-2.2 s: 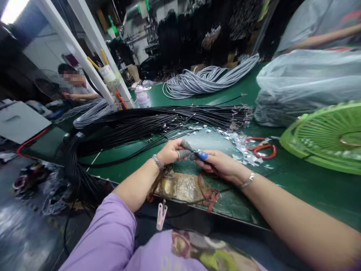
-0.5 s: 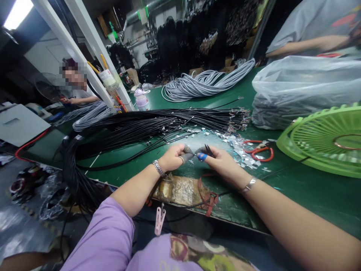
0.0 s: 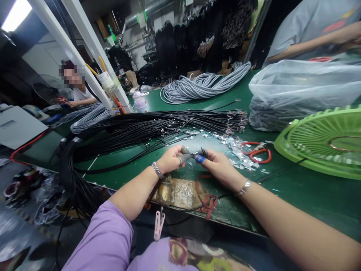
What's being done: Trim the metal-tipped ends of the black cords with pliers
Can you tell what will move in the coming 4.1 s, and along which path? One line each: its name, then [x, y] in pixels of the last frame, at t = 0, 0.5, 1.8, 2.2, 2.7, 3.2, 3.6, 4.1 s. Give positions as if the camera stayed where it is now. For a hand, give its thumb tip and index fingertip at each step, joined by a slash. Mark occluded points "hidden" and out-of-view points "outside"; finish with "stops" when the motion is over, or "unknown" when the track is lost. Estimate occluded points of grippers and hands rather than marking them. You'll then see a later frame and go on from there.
red-handled snips: [205, 156] [206, 155] [200, 168] [201, 168] [200, 168] [201, 168] [202, 168] [210, 159]
left hand: [197, 155]/[188, 157] [194, 154]/[187, 155] [178, 160]/[181, 157] [177, 160]/[181, 158] [177, 160]/[180, 159] [180, 159]/[182, 157] [191, 151]/[183, 157] [196, 159]/[186, 161]
right hand: [192, 157]/[196, 160] [194, 153]/[197, 159] [192, 158]/[194, 165] [192, 158]/[195, 165] [192, 158]/[195, 166] [190, 158]/[197, 167] [191, 158]/[198, 168] [197, 158]/[198, 156]

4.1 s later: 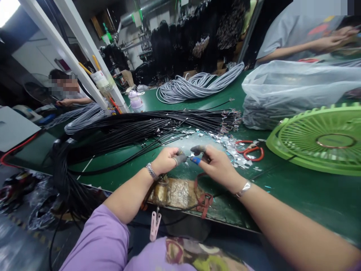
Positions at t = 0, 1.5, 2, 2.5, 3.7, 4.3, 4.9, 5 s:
red-handled snips: [205, 158] [203, 157] [205, 154] [203, 157] [201, 154] [197, 156] stops
black cord: [187, 157] [187, 163] [189, 157] [183, 150] [187, 155] [185, 152] stops
left hand: [192, 159]/[182, 160] [181, 168]/[182, 169] [191, 155]/[184, 161] [185, 147]/[182, 156] [191, 154]/[183, 159] [189, 150]/[183, 156] [191, 153]/[182, 157] [191, 153]/[183, 158]
right hand: [192, 158]/[193, 156] [195, 161]/[193, 151] [196, 160]/[194, 154] [193, 153]/[190, 151] [192, 149]/[191, 158] [193, 156]/[188, 153] stops

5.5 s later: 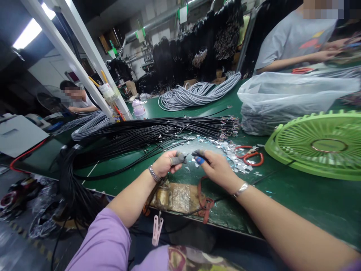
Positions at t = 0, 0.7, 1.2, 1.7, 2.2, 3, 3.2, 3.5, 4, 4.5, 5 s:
red-handled snips: [203, 159] [199, 163] [202, 161] [204, 159] [205, 161] [204, 160] [202, 161] [202, 164] [202, 162] [200, 164] [198, 165]
black cord: [185, 157] [186, 157] [186, 158] [188, 160] [188, 161] [189, 161] [188, 162] [189, 164] [187, 157] stops
left hand: [187, 157]/[182, 161] [190, 158]/[183, 161] [191, 159]/[182, 161] [192, 161]/[184, 162] [192, 162]/[186, 167] [193, 162]/[186, 166] [192, 164]/[186, 168] [187, 170]/[187, 173] [190, 158]/[184, 161] [186, 161]/[183, 164] [180, 167]/[181, 163]
right hand: [195, 158]/[192, 159] [188, 164]/[191, 166] [195, 160]/[193, 157] [191, 159]/[191, 158] [191, 159]/[194, 161] [192, 158]/[193, 162] [191, 160]/[193, 164] [196, 166]/[193, 165] [196, 160]/[192, 159] [195, 163]/[193, 166] [192, 163]/[190, 169]

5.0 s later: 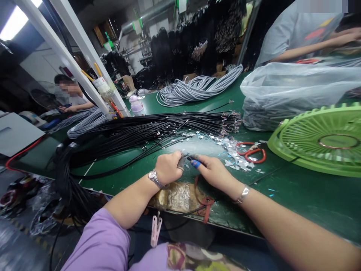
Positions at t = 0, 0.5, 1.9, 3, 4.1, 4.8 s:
black cord: [184, 157] [185, 156] [185, 156] [185, 156] [188, 163] [186, 162]
left hand: [179, 165]/[180, 160] [190, 156]/[182, 161] [182, 159]/[180, 161] [187, 159]/[182, 161] [190, 164]/[188, 167] [188, 164]/[185, 166]
right hand: [192, 161]/[189, 167] [193, 161]/[200, 171] [193, 163]/[190, 166] [193, 161]/[195, 170] [189, 155]/[189, 167] [186, 159]/[189, 166]

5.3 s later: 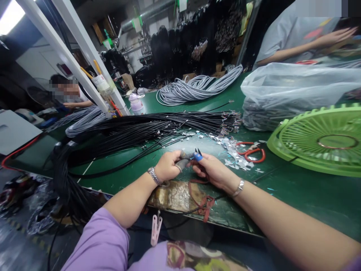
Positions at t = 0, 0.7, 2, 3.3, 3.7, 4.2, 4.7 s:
red-handled snips: [200, 160] [200, 158] [199, 160] [209, 155] [203, 161] [205, 157] [208, 156]
right hand: [190, 154]/[190, 164] [190, 153]/[190, 161] [188, 161]/[186, 155] [194, 150]/[190, 154] [194, 160]/[200, 165] [192, 154]/[199, 161] [193, 154]/[195, 158]

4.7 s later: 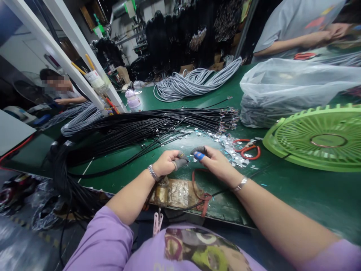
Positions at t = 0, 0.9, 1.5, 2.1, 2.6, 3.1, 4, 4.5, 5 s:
red-handled snips: [206, 155] [206, 157] [202, 158] [197, 160] [199, 158] [199, 159] [201, 156] [199, 158] [199, 159]
left hand: [191, 163]/[185, 164] [190, 160]/[182, 163] [191, 167]/[184, 167] [185, 159]/[180, 161] [186, 158]/[181, 162] [186, 158]/[183, 161] [184, 160]/[181, 165] [184, 159]/[182, 165] [182, 163]/[181, 165]
right hand: [192, 153]/[193, 156] [190, 158]/[190, 154] [189, 156]/[190, 158] [195, 160]/[190, 157] [196, 158]/[191, 155] [191, 156]/[195, 163] [191, 154]/[194, 156] [188, 157]/[193, 162] [192, 158]/[195, 162]

